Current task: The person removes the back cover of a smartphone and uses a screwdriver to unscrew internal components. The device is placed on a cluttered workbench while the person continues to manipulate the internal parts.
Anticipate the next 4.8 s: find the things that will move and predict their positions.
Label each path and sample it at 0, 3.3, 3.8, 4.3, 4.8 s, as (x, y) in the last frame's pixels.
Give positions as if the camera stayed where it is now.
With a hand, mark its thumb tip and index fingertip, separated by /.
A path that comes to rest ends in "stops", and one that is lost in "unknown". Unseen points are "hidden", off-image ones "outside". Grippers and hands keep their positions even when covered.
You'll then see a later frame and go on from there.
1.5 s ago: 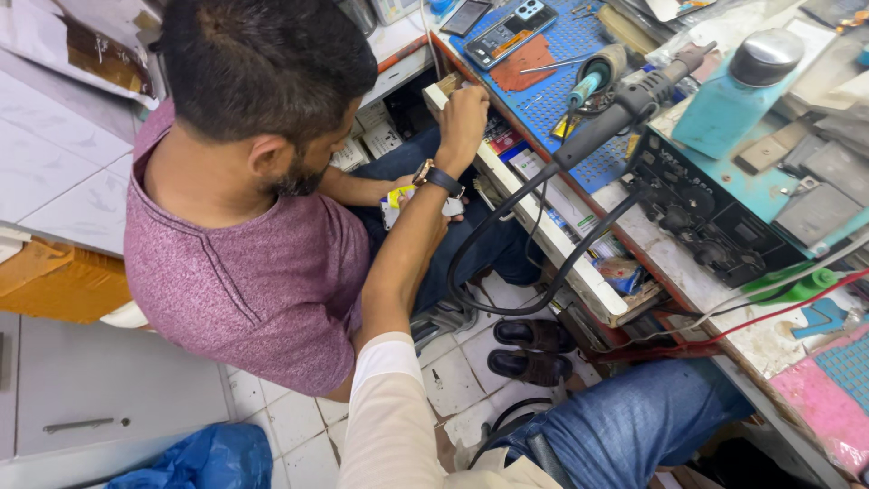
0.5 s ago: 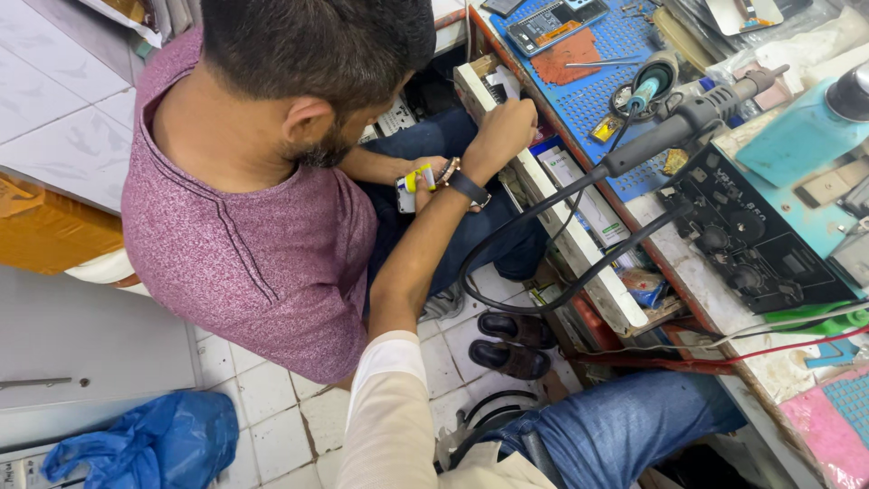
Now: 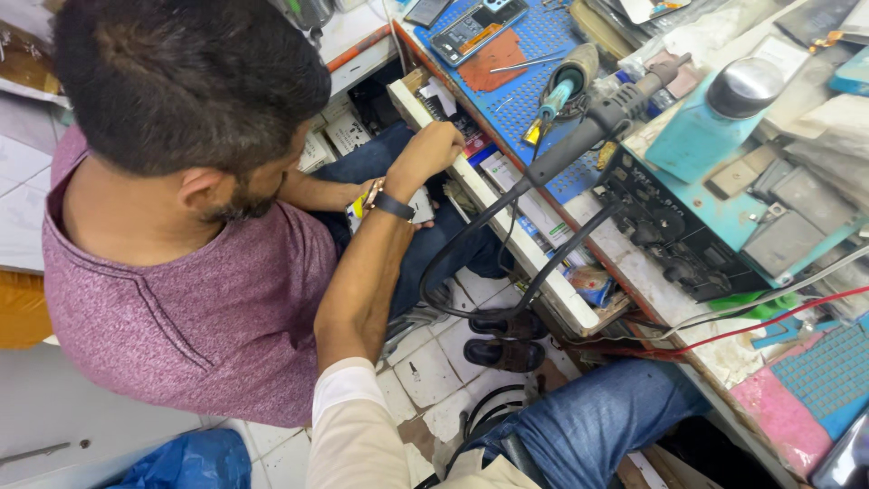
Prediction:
left hand: (456, 148)/(463, 145) (457, 152)/(458, 152) (460, 123)/(459, 129) (453, 129)/(433, 122) outside

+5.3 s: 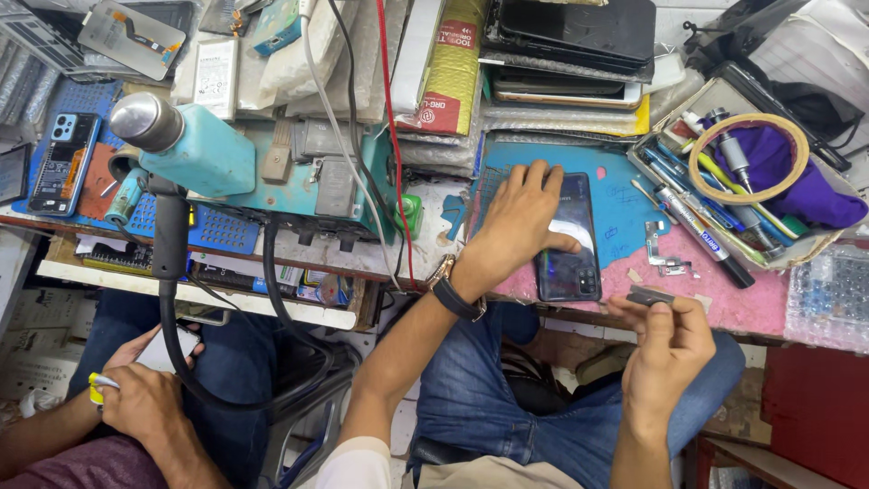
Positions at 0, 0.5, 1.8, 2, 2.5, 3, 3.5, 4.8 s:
dark smartphone body: (566, 238) (584, 225) (579, 229) (580, 229) (580, 227) (593, 226) (593, 237) (584, 238)
glossy dark phone back cover: (566, 238) (584, 225) (579, 233) (580, 232) (580, 234) (593, 232) (588, 242) (584, 249)
steel razor blade: (650, 296) (658, 310) (644, 227) (635, 232) (612, 218) (623, 218) (623, 223) (612, 235)
left hand: (579, 246)/(558, 170) (588, 216)/(591, 167) (568, 230)/(579, 190) (567, 230)/(576, 190) (569, 236)/(581, 193) (573, 229)/(598, 191) (570, 228)/(608, 200) (580, 242)/(600, 217)
right hand: (656, 307)/(647, 305) (649, 299)/(657, 312) (638, 233)/(686, 203) (628, 227)/(650, 215) (615, 219)/(635, 221) (622, 223)/(636, 219) (616, 230)/(629, 218) (605, 232)/(617, 224)

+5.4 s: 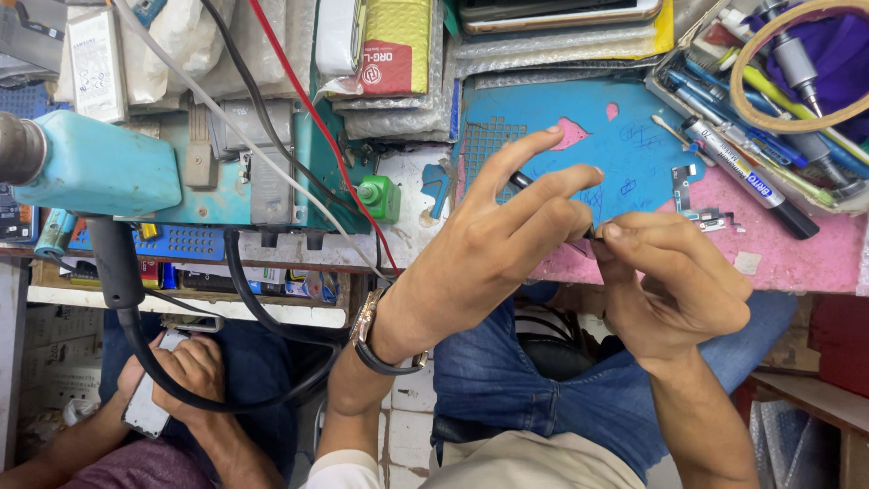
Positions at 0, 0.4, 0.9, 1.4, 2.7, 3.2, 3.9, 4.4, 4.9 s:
dark smartphone body: (557, 212) (560, 218) (554, 219) (550, 218) (535, 209) (529, 219) (543, 218) (550, 213) (552, 219)
steel razor blade: (595, 234) (593, 241) (590, 249) (582, 248) (584, 262) (576, 264) (588, 257) (592, 252) (591, 262)
left hand: (560, 240)/(574, 219) (578, 248)/(579, 231) (577, 252)/(567, 230) (573, 249)/(557, 234) (570, 254)/(558, 242) (562, 265)/(547, 251) (565, 260)/(565, 245) (568, 253)/(569, 233) (562, 259)/(566, 236)
right hand: (602, 224)/(615, 225) (597, 234)/(611, 241) (594, 233)/(602, 232) (595, 240)/(601, 238) (596, 260)/(605, 265) (587, 256)/(592, 259) (592, 258)/(603, 259) (595, 249)/(607, 254) (598, 256)/(607, 260)

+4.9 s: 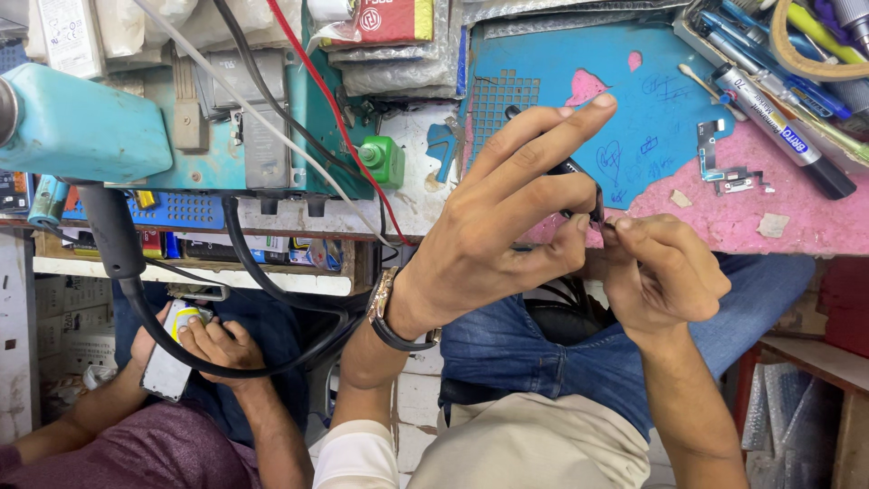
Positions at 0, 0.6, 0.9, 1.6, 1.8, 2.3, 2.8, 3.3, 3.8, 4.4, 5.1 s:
dark smartphone body: (568, 177) (566, 191) (564, 191) (554, 190) (552, 179) (571, 167) (585, 168) (584, 170) (604, 168) (611, 246) (584, 269)
glossy dark phone back cover: (565, 181) (563, 193) (561, 193) (550, 193) (549, 181) (569, 170) (583, 170) (581, 172) (599, 170) (593, 219) (584, 247)
steel razor blade: (606, 225) (617, 233) (600, 232) (603, 236) (604, 235) (606, 233) (609, 238) (604, 231) (654, 257) (708, 244) (674, 317)
left hand: (578, 220)/(584, 193) (559, 221)/(575, 196) (566, 223)/(582, 198) (551, 222)/(557, 201) (583, 209)/(551, 177) (599, 210)/(595, 188) (601, 212)/(609, 186) (586, 212)/(609, 194) (588, 224)/(611, 219) (587, 280)/(609, 263) (621, 300)/(638, 280)
right hand: (613, 219)/(624, 222) (618, 221)/(635, 227) (603, 232)/(610, 232) (611, 228)/(623, 229) (610, 234)/(621, 237) (610, 236)/(623, 239) (606, 239)/(621, 239) (605, 247)/(609, 248) (659, 234)/(664, 234) (674, 257)/(712, 227) (691, 322)/(690, 325)

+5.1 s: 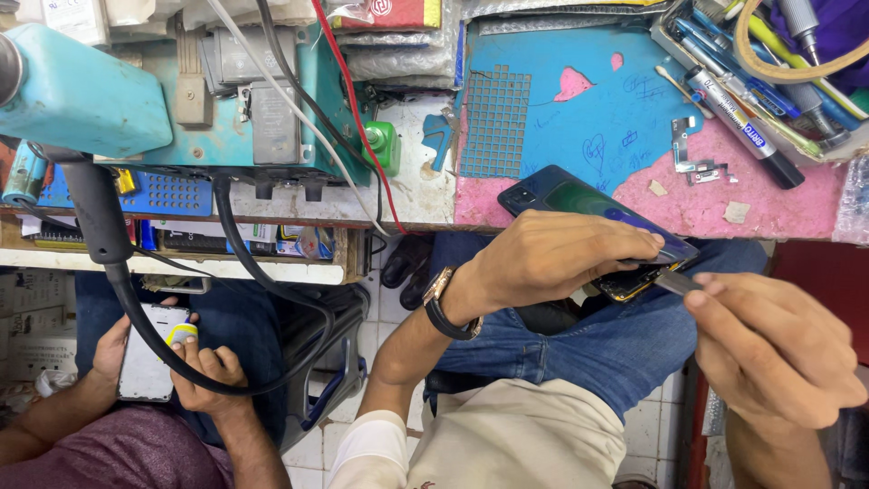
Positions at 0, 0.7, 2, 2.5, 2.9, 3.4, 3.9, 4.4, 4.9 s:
dark smartphone body: (595, 238) (592, 238) (562, 230) (553, 227) (546, 223) stops
glossy dark phone back cover: (595, 217) (592, 218) (562, 216) (550, 208) (542, 200) stops
steel razor blade: (678, 283) (675, 271) (644, 283) (619, 287) (613, 255) (603, 243) (627, 265) (618, 237) (595, 236)
left hand: (629, 267)/(649, 245) (629, 264)/(643, 247) (562, 262)/(584, 239) (584, 273)/(608, 254) (577, 238)/(585, 223) (577, 246)/(583, 222) (579, 247)/(583, 226) (568, 247)/(574, 226) (564, 251)/(571, 228)
right hand: (693, 287)/(693, 288) (695, 276)/(668, 270) (670, 281)/(688, 281) (613, 279)/(634, 289) (622, 260)/(635, 264) (619, 240)/(621, 242) (639, 242)/(642, 249) (631, 223)/(632, 229) (609, 225)/(609, 231)

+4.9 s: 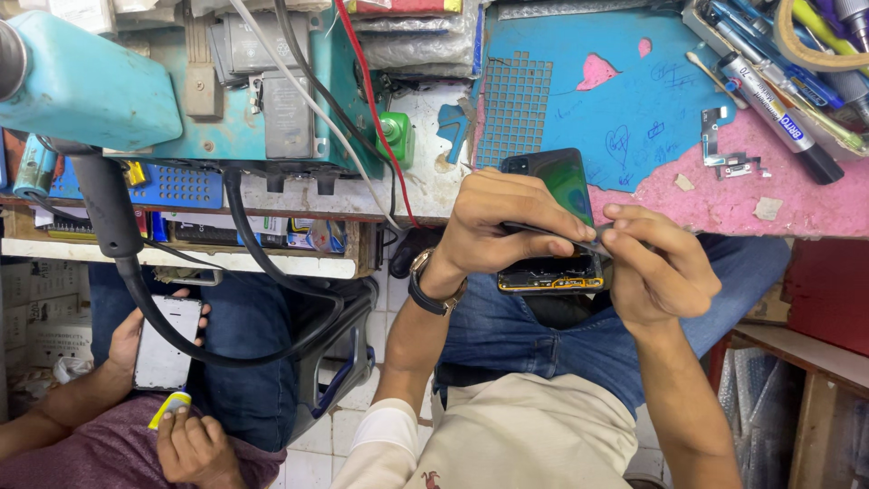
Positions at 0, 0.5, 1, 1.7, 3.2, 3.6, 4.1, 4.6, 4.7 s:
dark smartphone body: (547, 224) (560, 219) (566, 209) (568, 263) (573, 295) (555, 302) (559, 313) (570, 315) (573, 316)
glossy dark phone back cover: (550, 194) (555, 185) (563, 180) (553, 257) (559, 290) (541, 300) (532, 313) (506, 319) (506, 316)
steel razor blade: (602, 238) (609, 200) (646, 171) (622, 148) stops
left hand: (570, 253)/(576, 229) (595, 239)/(600, 214) (594, 222)/(600, 195) (567, 344)/(571, 319) (536, 329)/(550, 258) (563, 324)/(544, 226) (556, 298)/(560, 238) (541, 277)/(558, 234) (536, 274)/(556, 234)
right hand: (615, 226)/(616, 233) (614, 200)/(616, 192) (640, 173)/(660, 156) (625, 300)/(553, 257) (555, 366)/(562, 280) (548, 374)/(563, 285) (550, 382)/(558, 296) (575, 380)/(565, 300) (580, 381)/(568, 300)

